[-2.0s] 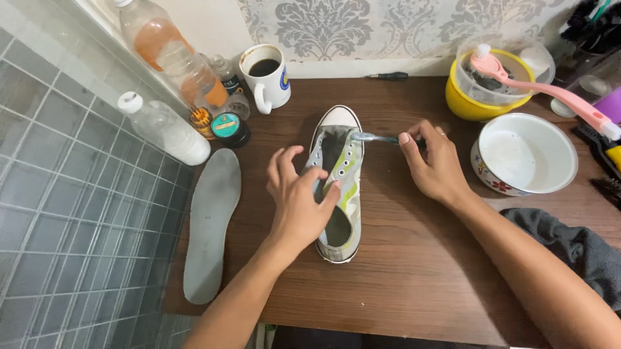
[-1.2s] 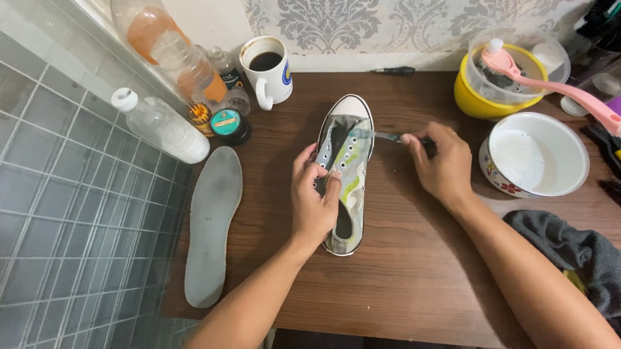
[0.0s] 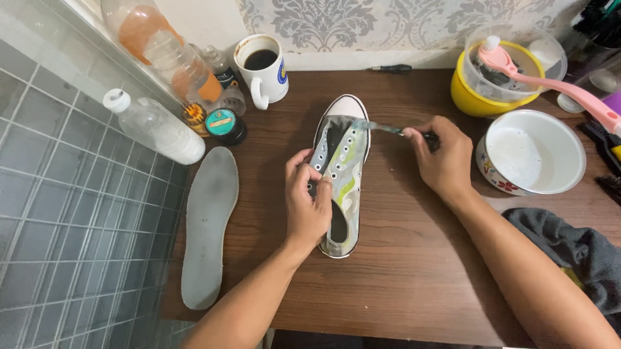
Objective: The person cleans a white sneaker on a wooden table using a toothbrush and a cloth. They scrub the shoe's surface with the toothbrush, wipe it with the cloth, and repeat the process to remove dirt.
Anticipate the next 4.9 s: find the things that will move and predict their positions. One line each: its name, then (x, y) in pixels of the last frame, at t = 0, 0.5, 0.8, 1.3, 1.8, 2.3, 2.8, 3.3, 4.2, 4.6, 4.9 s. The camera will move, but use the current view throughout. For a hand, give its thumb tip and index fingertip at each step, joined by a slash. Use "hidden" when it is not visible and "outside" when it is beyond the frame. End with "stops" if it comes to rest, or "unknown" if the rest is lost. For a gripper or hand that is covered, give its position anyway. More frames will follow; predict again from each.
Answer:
teal toothbrush: (393, 129) (374, 162) (373, 163) (395, 130) (393, 142) (383, 169) (388, 164) (393, 149) (389, 166) (396, 150) (388, 164)
left hand: (324, 181)/(318, 189) (321, 180)/(316, 188) (322, 180)/(317, 188) (323, 179)/(318, 187) (321, 176)/(317, 184) (320, 176)/(316, 184) (315, 176)/(313, 185) (316, 176)/(314, 184) (311, 169)/(311, 177) stops
right hand: (409, 132)/(419, 134) (380, 160)/(390, 160) (380, 163)/(390, 162) (410, 133)/(420, 137) (409, 143)/(418, 146) (393, 167)/(403, 164) (395, 163)/(403, 163) (408, 149)/(419, 150) (402, 164)/(412, 164) (411, 148)/(422, 152) (402, 157)/(413, 159)

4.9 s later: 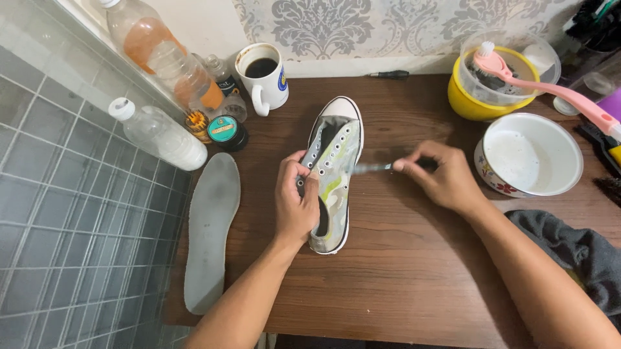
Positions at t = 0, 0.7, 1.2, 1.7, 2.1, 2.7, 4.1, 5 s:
teal toothbrush: (387, 167) (382, 173) (378, 176) (387, 158) (382, 168) stops
right hand: (400, 160)/(411, 162) (391, 171)/(400, 172) (389, 173)/(399, 171) (399, 157)/(411, 159) (392, 166)/(404, 167) (391, 165)/(404, 163) (392, 170)/(401, 171) (388, 168)/(397, 168)

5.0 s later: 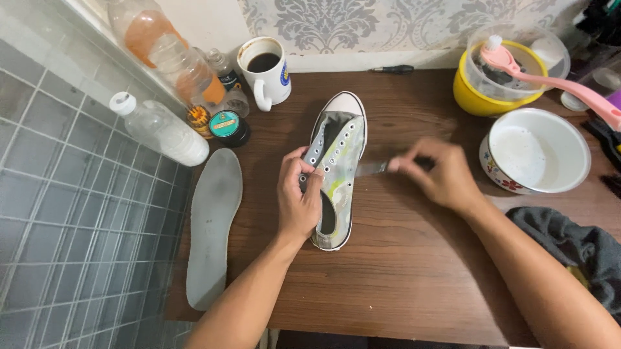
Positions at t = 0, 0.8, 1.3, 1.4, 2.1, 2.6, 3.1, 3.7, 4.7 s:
grey and white sneaker: (336, 172) (336, 172) (337, 172) (338, 171) (339, 170) (335, 173) (334, 175) (331, 194) (332, 194)
teal toothbrush: (383, 168) (377, 163) (509, 156) (553, 164) (588, 184) (378, 169) (377, 171) (364, 209) (372, 200)
left hand: (317, 170)/(313, 179) (317, 173)/(311, 180) (321, 172)/(314, 181) (323, 171)/(316, 181) (317, 178)/(316, 184) (316, 183)/(310, 183) (338, 203)/(326, 202) (326, 225)/(319, 224) (324, 225)/(319, 226)
right hand: (391, 164)/(400, 165) (387, 162)/(396, 164) (537, 171)/(550, 165) (581, 183)/(593, 177) outside/(615, 196) (391, 173)/(385, 167) (392, 174)/(392, 174) (374, 210)/(372, 209) (385, 202)/(383, 202)

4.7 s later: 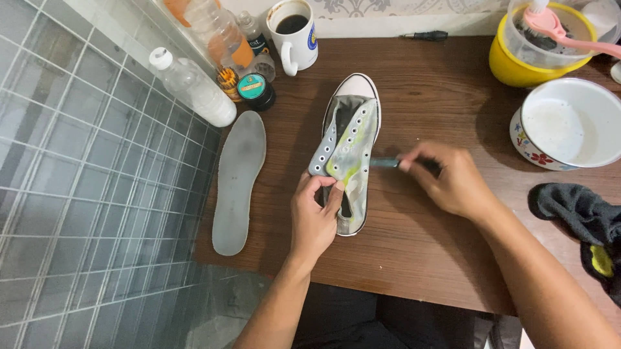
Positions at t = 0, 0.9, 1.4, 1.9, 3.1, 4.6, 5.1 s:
teal toothbrush: (390, 163) (384, 161) (390, 173) (395, 175) (413, 138) (412, 149) (412, 147)
right hand: (403, 166)/(401, 166) (402, 166)/(397, 163) (411, 173)/(406, 172) (414, 176)/(410, 177) (436, 142)/(436, 146) (434, 150)/(435, 155) (434, 149)/(436, 154)

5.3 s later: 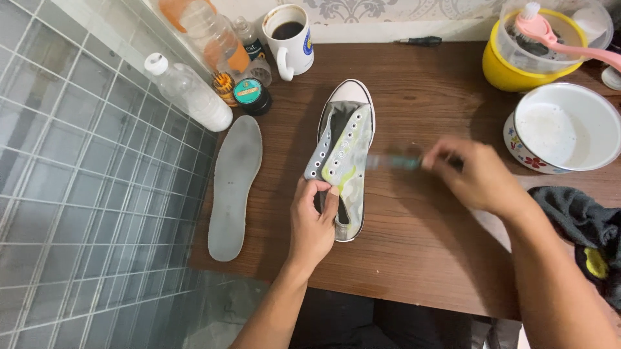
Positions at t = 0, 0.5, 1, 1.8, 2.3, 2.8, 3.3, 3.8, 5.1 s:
teal toothbrush: (406, 163) (413, 149) (407, 149) (394, 191) (395, 191) (395, 185) (400, 180) (401, 178) (598, 143)
right hand: (431, 163)/(427, 168) (436, 152)/(437, 159) (430, 150)/(430, 156) (410, 192)/(407, 197) (411, 191)/(410, 197) (414, 183)/(412, 187) (419, 179)/(416, 184) (421, 176)/(416, 184) outside

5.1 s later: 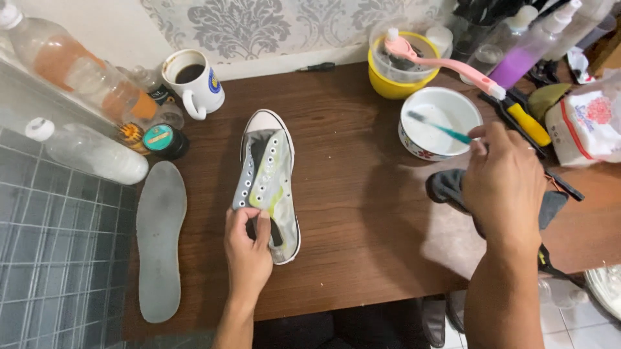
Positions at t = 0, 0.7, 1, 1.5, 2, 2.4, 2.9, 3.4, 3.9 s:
grey and white sneaker: (269, 186) (270, 137) (268, 137) (269, 135) stops
teal toothbrush: (454, 134) (451, 113) (307, 116) (297, 135) (296, 126) (291, 145) (297, 140) (296, 131) (300, 121)
left hand: (263, 215)/(262, 222) (263, 155)/(264, 160) (244, 135)/(248, 144) (243, 134)/(244, 143) stops
right hand: (480, 147)/(474, 137) (479, 130)/(469, 115) (330, 114)/(314, 108) (303, 133)/(316, 125) (303, 126)/(317, 119) (295, 143)/(306, 133) (301, 138)/(313, 130) (300, 129)/(315, 124) (307, 120)/(320, 114)

